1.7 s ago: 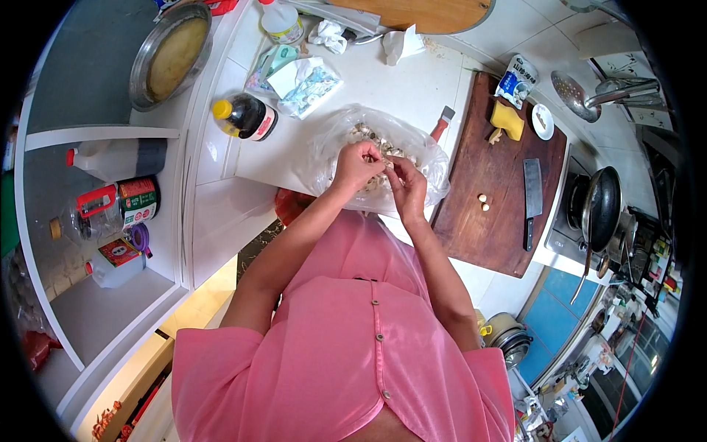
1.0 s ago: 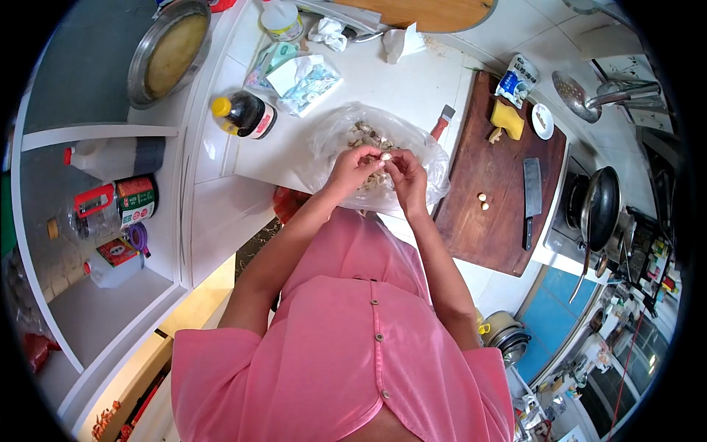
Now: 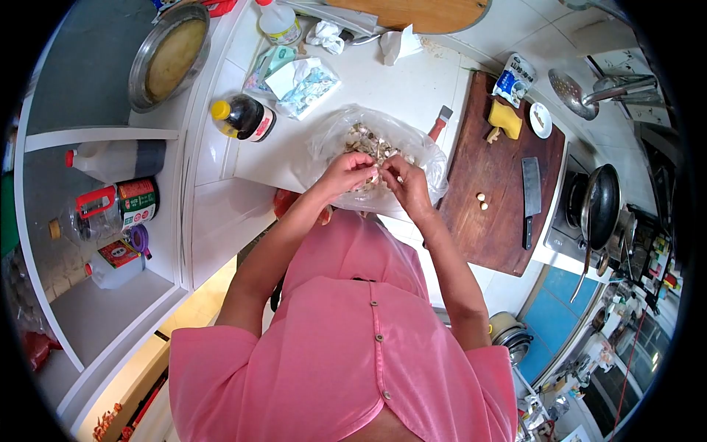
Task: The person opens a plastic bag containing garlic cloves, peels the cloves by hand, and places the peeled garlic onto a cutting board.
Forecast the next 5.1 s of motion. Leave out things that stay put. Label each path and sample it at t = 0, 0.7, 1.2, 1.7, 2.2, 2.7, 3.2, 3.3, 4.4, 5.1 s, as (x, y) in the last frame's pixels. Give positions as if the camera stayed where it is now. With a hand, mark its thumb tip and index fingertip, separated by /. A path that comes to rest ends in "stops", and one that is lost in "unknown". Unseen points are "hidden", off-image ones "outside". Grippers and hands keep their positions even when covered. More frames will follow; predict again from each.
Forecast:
garlic clove: (378, 167) (377, 163) (375, 166) (377, 165) (379, 161) (381, 161) (375, 157) (375, 158) (383, 165) (395, 157)
right hand: (382, 172)/(387, 169) (382, 172)/(385, 164) (382, 175)/(382, 165) (381, 176)/(383, 168) (384, 170)/(388, 168) (388, 165)/(390, 164) (383, 165)/(381, 154) (378, 166)/(374, 152) (379, 172)/(382, 167) (402, 155)/(396, 156)

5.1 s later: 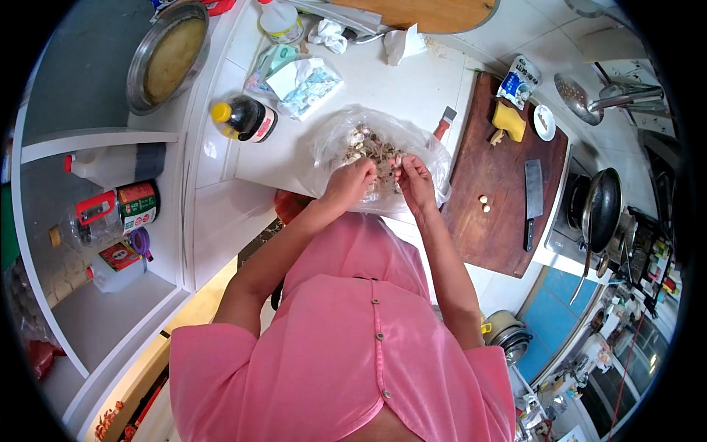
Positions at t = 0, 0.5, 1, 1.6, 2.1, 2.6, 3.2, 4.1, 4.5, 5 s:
left hand: (373, 176)/(369, 171) (387, 168)/(386, 159) (387, 170)/(385, 164) (383, 172)/(382, 168) (384, 170)/(382, 169) (390, 175)/(392, 167) (389, 174)/(388, 170) (393, 172)/(395, 165) (388, 172)/(386, 168) (387, 172)/(384, 167)
right hand: (406, 158)/(400, 159) (395, 167)/(391, 158) (393, 174)/(390, 161) stops

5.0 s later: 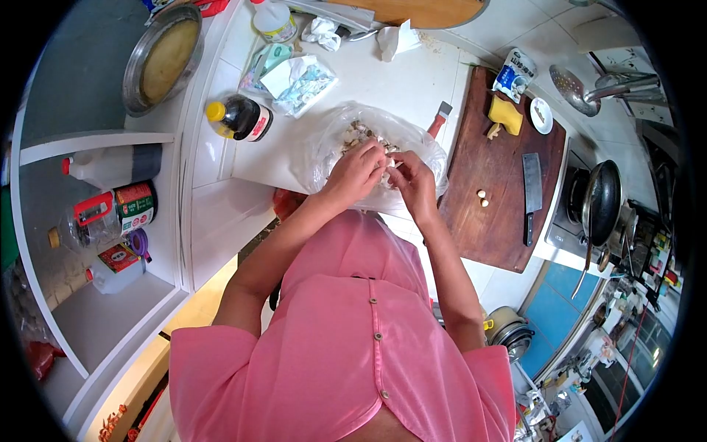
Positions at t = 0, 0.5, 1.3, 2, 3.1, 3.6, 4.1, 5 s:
garlic clove: (391, 162) (394, 161) (403, 158) (398, 163) (396, 168) (410, 155) (402, 158) (404, 157)
left hand: (382, 166)/(379, 161) (382, 165)/(382, 157) (382, 169)/(383, 161) (389, 169)/(389, 162) (387, 168)/(391, 162) (381, 178)/(379, 173) (391, 167)/(394, 155) (391, 167)/(390, 163)
right hand: (389, 170)/(392, 159) (393, 166)/(394, 152) (404, 162)/(402, 148) (397, 169)/(396, 155) (397, 174)/(394, 158) (413, 158)/(406, 148) stops

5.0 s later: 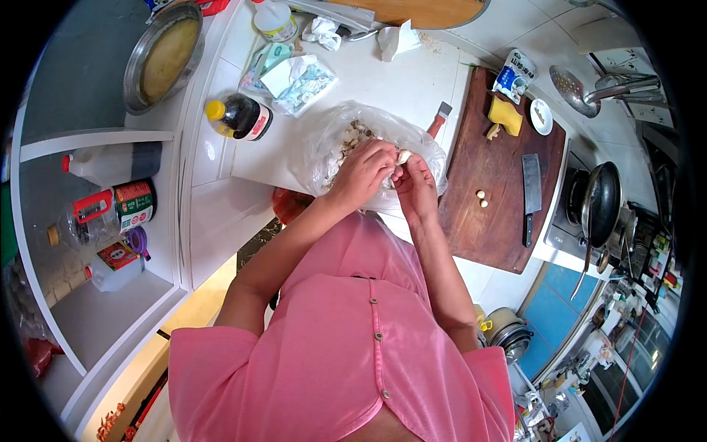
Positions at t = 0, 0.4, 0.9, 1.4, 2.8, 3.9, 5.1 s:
garlic clove: (403, 157) (397, 158) (394, 160) (395, 160) (395, 170) (392, 180) (387, 161)
right hand: (412, 159)/(405, 153) (404, 160)/(400, 154) (398, 163)/(395, 157) (394, 162)/(393, 154) (393, 177)/(393, 171) (396, 168)/(390, 176) (387, 166)/(386, 154)

